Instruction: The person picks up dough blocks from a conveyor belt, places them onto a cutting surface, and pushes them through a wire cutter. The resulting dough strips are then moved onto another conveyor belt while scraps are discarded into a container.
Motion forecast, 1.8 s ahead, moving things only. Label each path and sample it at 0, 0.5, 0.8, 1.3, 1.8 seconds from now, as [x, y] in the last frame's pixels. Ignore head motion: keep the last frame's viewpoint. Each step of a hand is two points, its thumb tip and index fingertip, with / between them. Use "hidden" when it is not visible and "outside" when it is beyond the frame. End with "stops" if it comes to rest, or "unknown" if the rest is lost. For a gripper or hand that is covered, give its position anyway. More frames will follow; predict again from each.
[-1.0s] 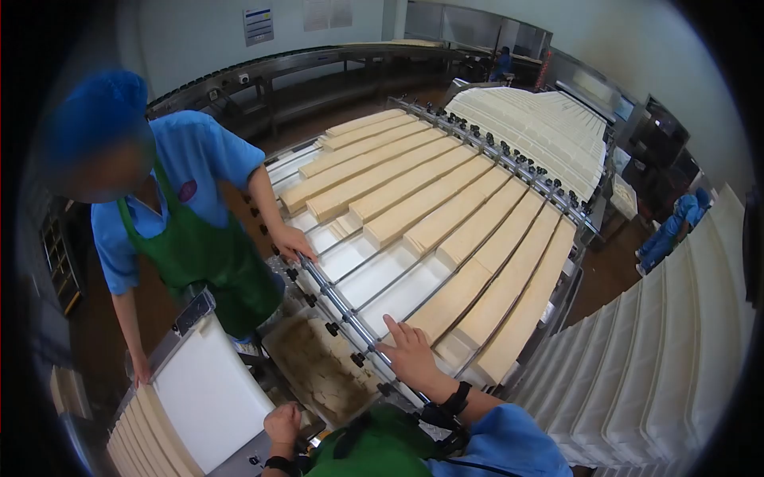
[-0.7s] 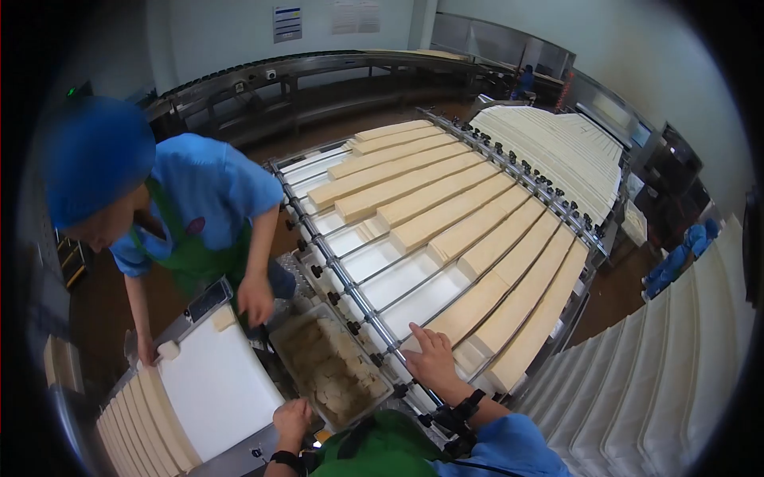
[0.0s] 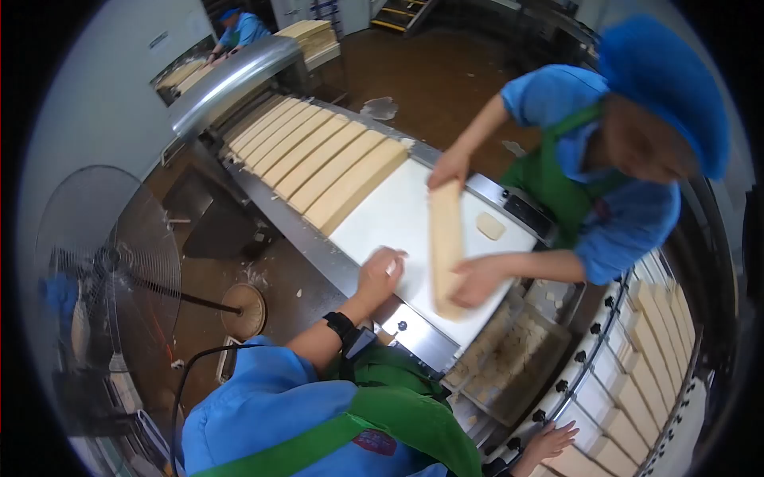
long pale dough block: [356, 186] [356, 186] [357, 173] [366, 190] [490, 288]
left hand: [401, 268]/[399, 258] [339, 227]/[317, 203] [343, 224]/[321, 201] [345, 235]/[332, 206] [433, 296]/[445, 262]
right hand: [552, 423]/[574, 421] [443, 255]/[445, 244] [387, 177]/[406, 163] [393, 164]/[422, 154] [529, 290]/[556, 309]

